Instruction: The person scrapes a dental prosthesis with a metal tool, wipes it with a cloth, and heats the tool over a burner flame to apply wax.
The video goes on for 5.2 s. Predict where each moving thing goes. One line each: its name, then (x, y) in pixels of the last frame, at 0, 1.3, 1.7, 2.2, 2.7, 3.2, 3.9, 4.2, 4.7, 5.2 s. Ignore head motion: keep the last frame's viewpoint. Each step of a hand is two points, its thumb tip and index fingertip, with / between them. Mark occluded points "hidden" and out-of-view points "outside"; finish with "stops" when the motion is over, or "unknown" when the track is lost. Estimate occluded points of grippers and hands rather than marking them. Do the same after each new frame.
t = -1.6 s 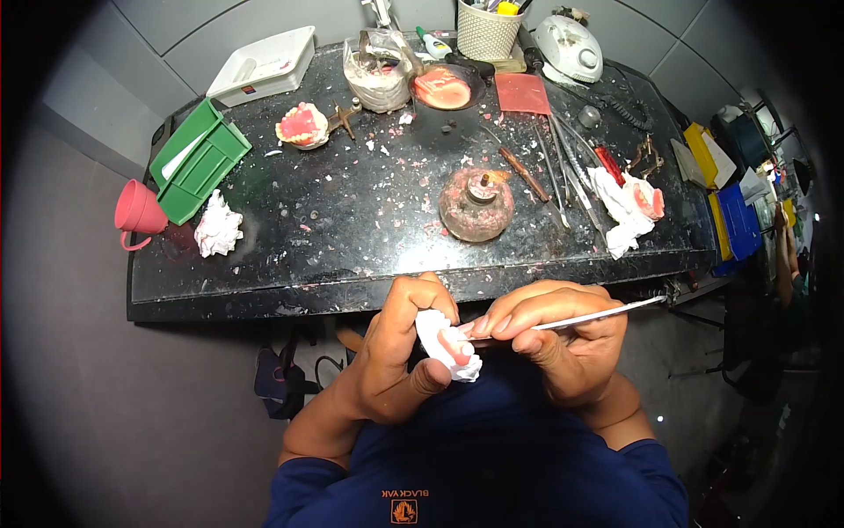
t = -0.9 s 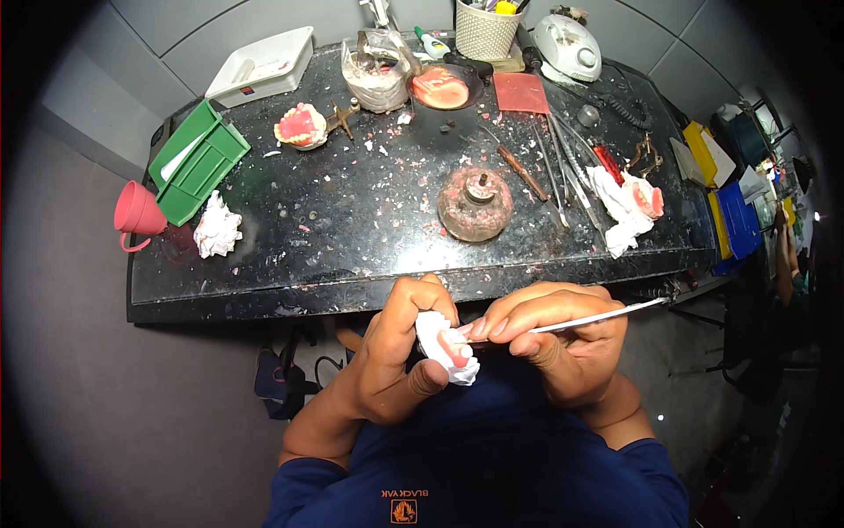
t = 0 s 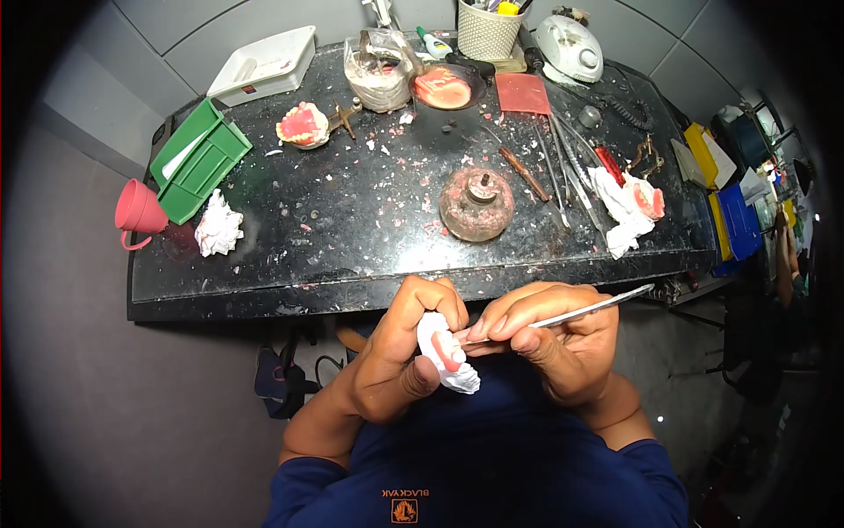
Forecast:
metal wax knife: (559, 319) (611, 326) (531, 396) (530, 401) (530, 398) (594, 349) (536, 398) (539, 409) stops
left hand: (436, 375)/(456, 319) (473, 372)/(449, 321) (466, 384)/(456, 329) (467, 384)/(448, 336) (470, 392)/(456, 334) (475, 362)/(449, 316) (485, 362)/(438, 310) (478, 390)/(451, 334) (471, 403)/(456, 339) (471, 403)/(455, 339)
right hand: (517, 337)/(496, 330) (568, 347)/(553, 314) (475, 387)/(472, 369) (471, 392)/(467, 371) (474, 390)/(472, 364) (546, 351)/(549, 311) (479, 384)/(483, 355) (477, 407)/(481, 380) (473, 414)/(471, 385) (471, 409)/(469, 380)

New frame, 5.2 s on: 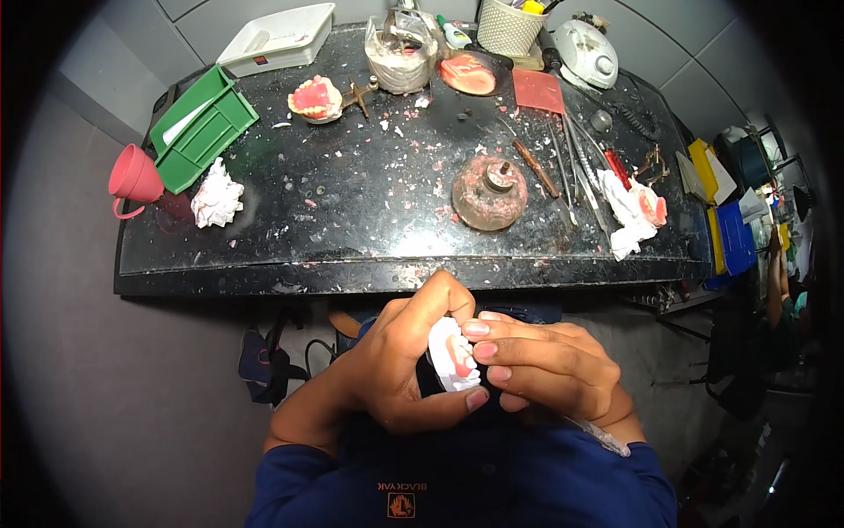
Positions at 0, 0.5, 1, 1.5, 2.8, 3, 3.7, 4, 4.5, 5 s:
white dental cast with pink wax and teeth: (454, 355) (444, 361) (444, 360) (444, 360) (447, 322) (454, 302) (449, 299) (451, 299) (452, 295) (441, 278)
metal wax knife: (551, 403) (553, 399) (549, 403) (548, 403) (597, 344) (565, 361) (524, 384) (526, 382) (602, 336) (635, 283)
left hand: (482, 392)/(470, 326) (471, 418)/(470, 340) unknown
right hand: (484, 399)/(489, 367) (489, 402)/(500, 373) (484, 407)/(490, 377) (485, 405)/(490, 375) (568, 342)/(559, 300) (511, 344)/(522, 313) (478, 350)/(486, 325) (483, 338)/(490, 318) (572, 327)/(569, 281) (603, 267)/(579, 263)

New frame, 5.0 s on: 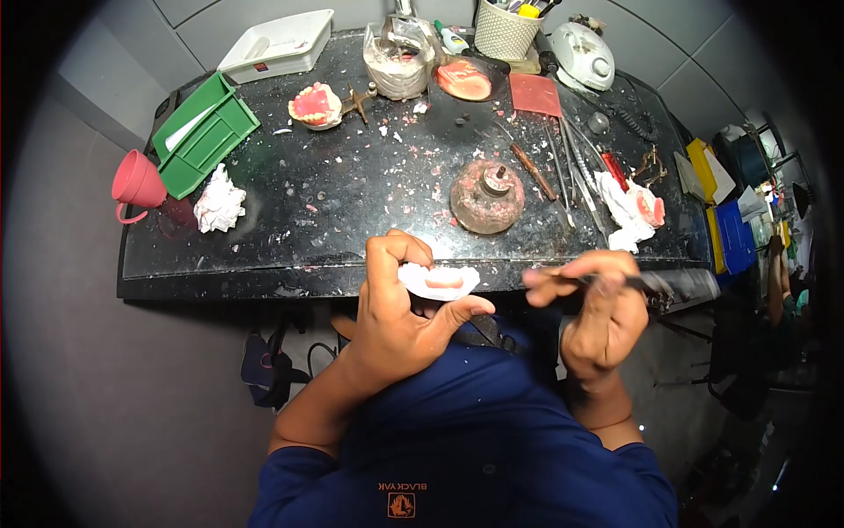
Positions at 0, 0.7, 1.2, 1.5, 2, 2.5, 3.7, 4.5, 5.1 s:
white dental cast with pink wax and teeth: (439, 281) (402, 226) (368, 223) (368, 238) (369, 242) (369, 250) (370, 261) stops
metal wax knife: (629, 282) (564, 210) stops
round glass spirit burner: (487, 198) (487, 198) (492, 214) (482, 247) (468, 265) (486, 260) (512, 263) (485, 290) (472, 303)
left hand: (488, 308)/(424, 258) (412, 241)/(392, 183) (349, 227)/(332, 177) (337, 227)/(348, 177) (329, 225)/(348, 184) (332, 223)/(362, 193) (337, 229)/(390, 210) (346, 225)/(393, 212) (343, 223)/(389, 210)
right hand: (598, 267)/(575, 265) (514, 237)/(544, 191) (475, 246)/(518, 182) (469, 289)/(508, 200) (461, 307)/(489, 216) (471, 305)/(507, 211) (493, 309)/(534, 211) (474, 332)/(507, 238) (463, 344)/(490, 252)

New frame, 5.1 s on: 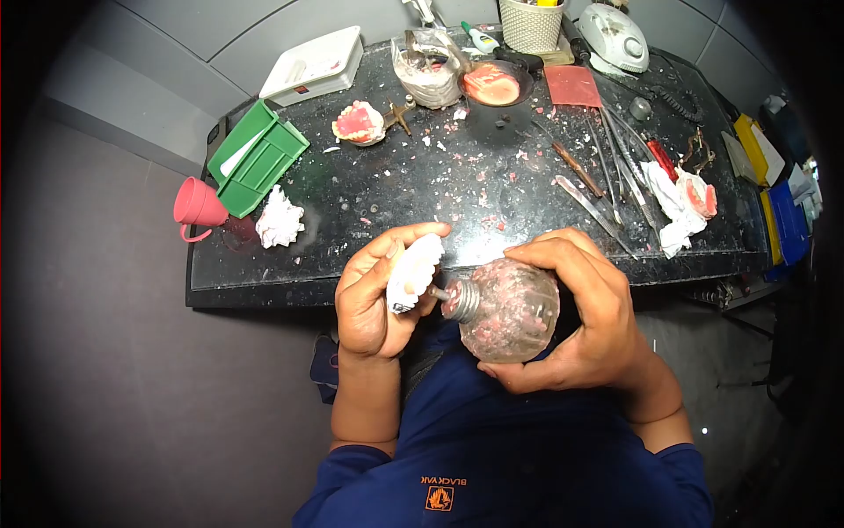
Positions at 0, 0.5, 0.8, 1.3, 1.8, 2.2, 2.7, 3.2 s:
round glass spirit burner: (508, 310) (506, 302) (504, 315) (510, 310) (509, 317) (556, 269) (548, 222) (537, 222)
left hand: (386, 238)/(432, 221) (387, 238)/(429, 219) (384, 238)/(426, 219) (384, 238)/(425, 218) (381, 239)/(424, 218) (379, 244)/(425, 221) (388, 255)/(429, 220) (380, 258)/(414, 207)
right hand: (500, 349)/(521, 261) (496, 345)/(519, 256) (498, 355)/(519, 266) (503, 349)/(525, 262) (502, 358)/(522, 271) (536, 318)/(571, 222) (529, 257)/(571, 190) (517, 253)/(565, 191)

